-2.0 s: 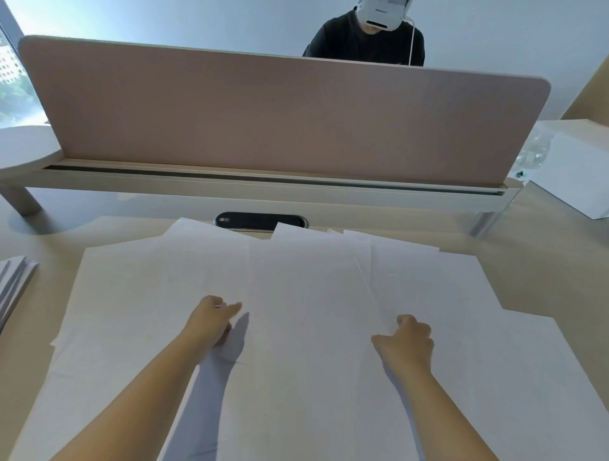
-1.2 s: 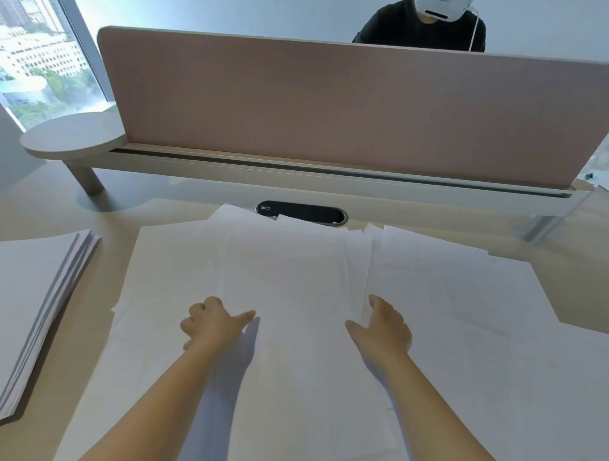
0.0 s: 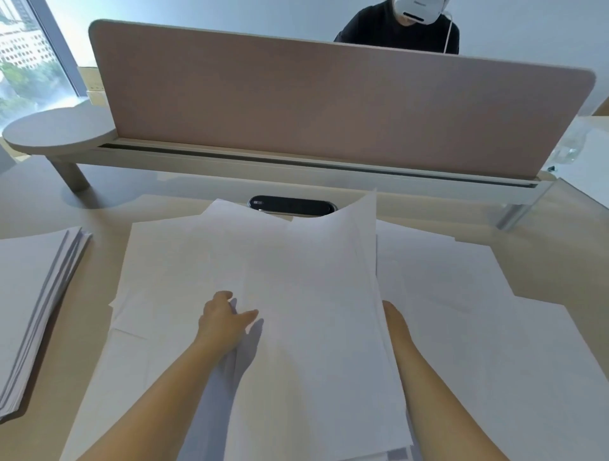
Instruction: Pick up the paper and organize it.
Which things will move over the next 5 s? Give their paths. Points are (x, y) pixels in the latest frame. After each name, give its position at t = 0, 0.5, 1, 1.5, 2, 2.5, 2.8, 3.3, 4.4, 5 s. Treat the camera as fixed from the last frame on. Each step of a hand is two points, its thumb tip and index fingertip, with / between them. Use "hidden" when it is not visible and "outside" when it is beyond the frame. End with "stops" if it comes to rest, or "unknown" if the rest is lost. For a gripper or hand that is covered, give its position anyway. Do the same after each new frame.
bunch of white paper sheets: (312, 328) (310, 328) (309, 309) (322, 300) (347, 346) (347, 338) (353, 346) (367, 352) (372, 342) (317, 339)
left hand: (256, 308)/(229, 293) (260, 299)/(230, 291) (254, 296)/(247, 293) (261, 272)/(266, 268) (268, 310)/(235, 300) (289, 308)/(258, 280) (304, 312)/(270, 298) (310, 341)/(302, 327) (265, 311)/(242, 309) (249, 309)/(213, 304)
right hand: (361, 307)/(357, 319) (347, 326)/(347, 309) (360, 294)/(355, 281) (378, 284)/(368, 276) (424, 340)/(437, 334) (407, 318)/(430, 301) (407, 342)/(427, 338) (423, 348)/(431, 349) (444, 331)/(443, 323) (382, 322)/(403, 306)

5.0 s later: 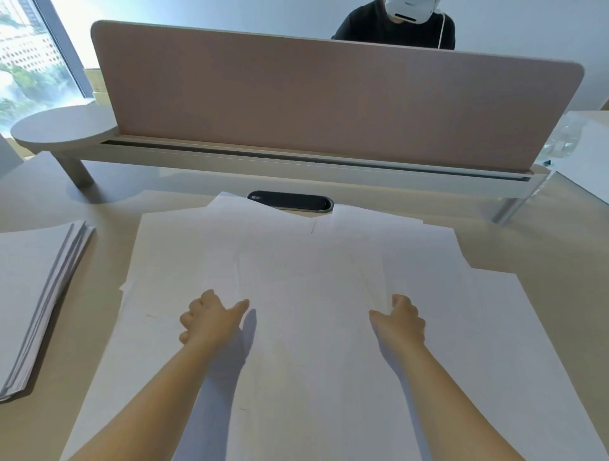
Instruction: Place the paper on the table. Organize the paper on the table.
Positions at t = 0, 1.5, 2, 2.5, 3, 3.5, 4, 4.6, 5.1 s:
bunch of white paper sheets: (309, 328) (278, 219) (270, 185) (275, 203) (269, 224) (271, 210) (270, 223) stops
left hand: (243, 299)/(209, 295) (199, 205)/(205, 189) (189, 179)/(173, 146) (218, 175)/(209, 158) (203, 182)/(204, 164) (230, 233)/(227, 212) (204, 130)/(199, 144) (210, 170)/(205, 152) (215, 251)/(215, 227)
right hand: (372, 312)/(394, 297) (326, 209)/(328, 193) (316, 173)/(327, 149) (318, 171)/(328, 159) (316, 179)/(324, 166) (307, 216)/(316, 198) (317, 189)/(326, 167) (324, 184)/(329, 171) (308, 229)/(312, 212)

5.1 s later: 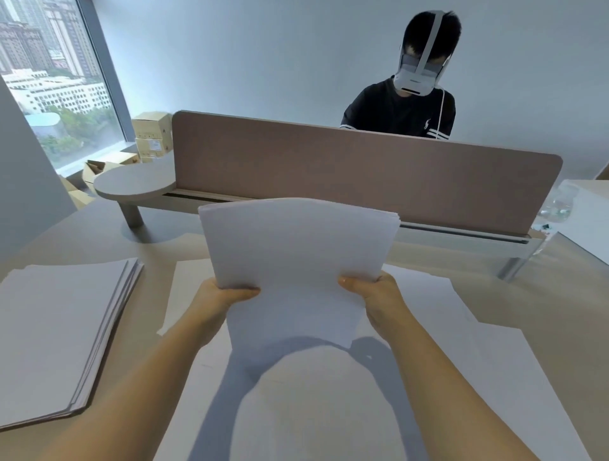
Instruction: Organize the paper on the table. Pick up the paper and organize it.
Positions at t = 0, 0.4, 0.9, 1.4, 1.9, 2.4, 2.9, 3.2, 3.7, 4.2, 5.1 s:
bunch of white paper sheets: (299, 271) (299, 277) (157, 297) (66, 347) (35, 339) stops
bunch of white paper sheets: (228, 366) (228, 366) (228, 366) (228, 366) (228, 366) (254, 343) (252, 353) (264, 365) (238, 369) (223, 349) (222, 354)
left hand: (260, 297)/(259, 277) (265, 310)/(262, 296) (71, 313)/(79, 307) outside (121, 313)/(114, 304) (184, 378)/(150, 370) (153, 363)/(155, 380) (187, 350)/(169, 350) (179, 354)/(183, 360) (173, 343)/(166, 354) (169, 345)/(163, 354)
right hand: (334, 282)/(338, 269) (331, 296)/(334, 286) (196, 294)/(190, 284) (110, 328)/(117, 316) (236, 308)/(248, 303) (315, 337)/(332, 325) (336, 347)/(334, 348) (353, 360)/(369, 343) (289, 372)/(291, 362) (316, 340)/(315, 337) (329, 337)/(324, 344)

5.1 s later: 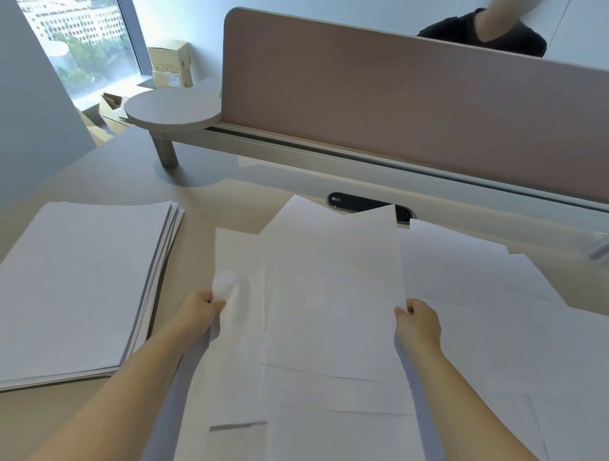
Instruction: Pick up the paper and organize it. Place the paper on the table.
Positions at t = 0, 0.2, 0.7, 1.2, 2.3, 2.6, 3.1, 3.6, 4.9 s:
bunch of white paper sheets: (309, 328) (304, 327) (265, 318) (203, 300) (382, 363) (397, 358) (380, 365) (362, 365) (336, 365)
left hand: (219, 300)/(215, 310) (230, 281)/(240, 288) (196, 291)/(195, 281) (130, 282)/(137, 272) (319, 338)/(283, 315) (304, 362)/(296, 364) (282, 341)/(288, 357) (281, 330)/(277, 332) (278, 373)/(271, 357)
right hand: (402, 310)/(402, 319) (375, 313)/(377, 306) (334, 309)/(337, 313) (271, 290)/(268, 278) (426, 368)/(419, 359) (459, 352)/(448, 343) (451, 357)/(439, 351) (421, 373)/(415, 361) (385, 352)/(383, 349)

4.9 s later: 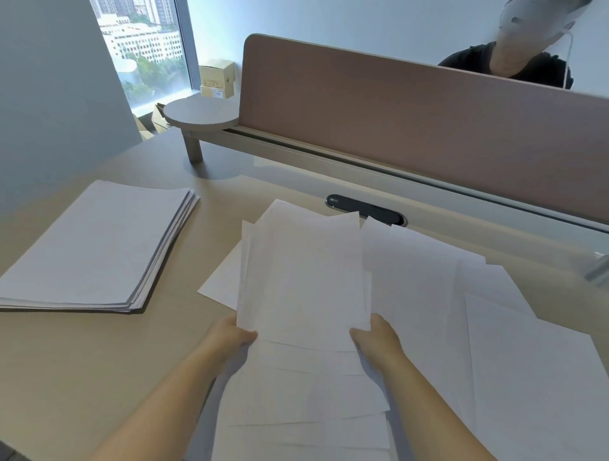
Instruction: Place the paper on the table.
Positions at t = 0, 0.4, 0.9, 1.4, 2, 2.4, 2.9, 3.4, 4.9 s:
bunch of white paper sheets: (303, 333) (298, 333) (309, 324) (325, 313) (311, 292) (298, 239) (363, 171) (365, 192) (371, 199)
left hand: (255, 335)/(253, 324) (250, 328)/(253, 313) (248, 288)/(253, 290) (277, 279)/(273, 283) (260, 274)/(264, 265) (235, 238)/(239, 224) (297, 158)/(292, 130) (304, 191)/(305, 169) (322, 205)/(322, 182)
right hand: (352, 331)/(350, 328) (409, 331)/(440, 327) (413, 336)/(407, 340) (410, 300)/(407, 286) (387, 295)/(394, 288) (348, 255)/(348, 243) (411, 184)/(415, 172) (401, 203)/(412, 189) (497, 88)/(504, 115)

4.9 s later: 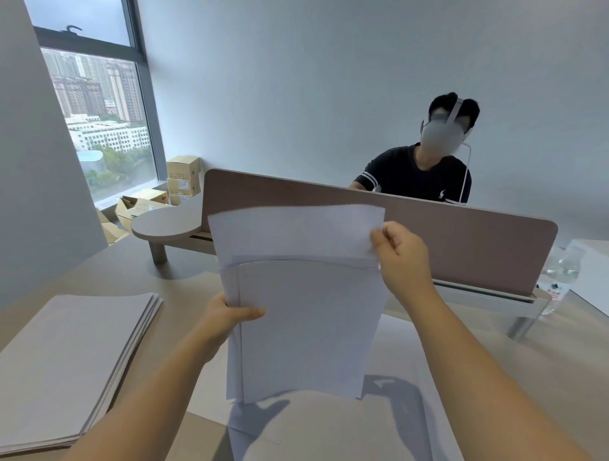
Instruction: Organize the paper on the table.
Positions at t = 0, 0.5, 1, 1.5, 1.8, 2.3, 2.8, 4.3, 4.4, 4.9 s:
bunch of white paper sheets: (303, 309) (305, 321) (304, 325) (303, 328) (303, 333) (305, 343) (304, 338) (313, 345) (288, 348) (124, 349)
left hand: (267, 316)/(267, 293) (268, 313)/(264, 299) (264, 304)/(267, 295) (260, 262)/(252, 261) (237, 251)/(247, 262) (270, 316)/(267, 299) (259, 315)/(262, 308) (263, 344)/(263, 334) (245, 351)/(246, 342) (65, 351)/(71, 348)
right hand: (373, 228)/(377, 249) (345, 251)/(332, 238) (344, 303)/(349, 284) (346, 303)/(348, 285) (339, 308)/(343, 293) (349, 295)/(354, 288) (342, 327)/(342, 318) (363, 332)/(356, 333) (338, 332)/(327, 326) (181, 335)/(168, 330)

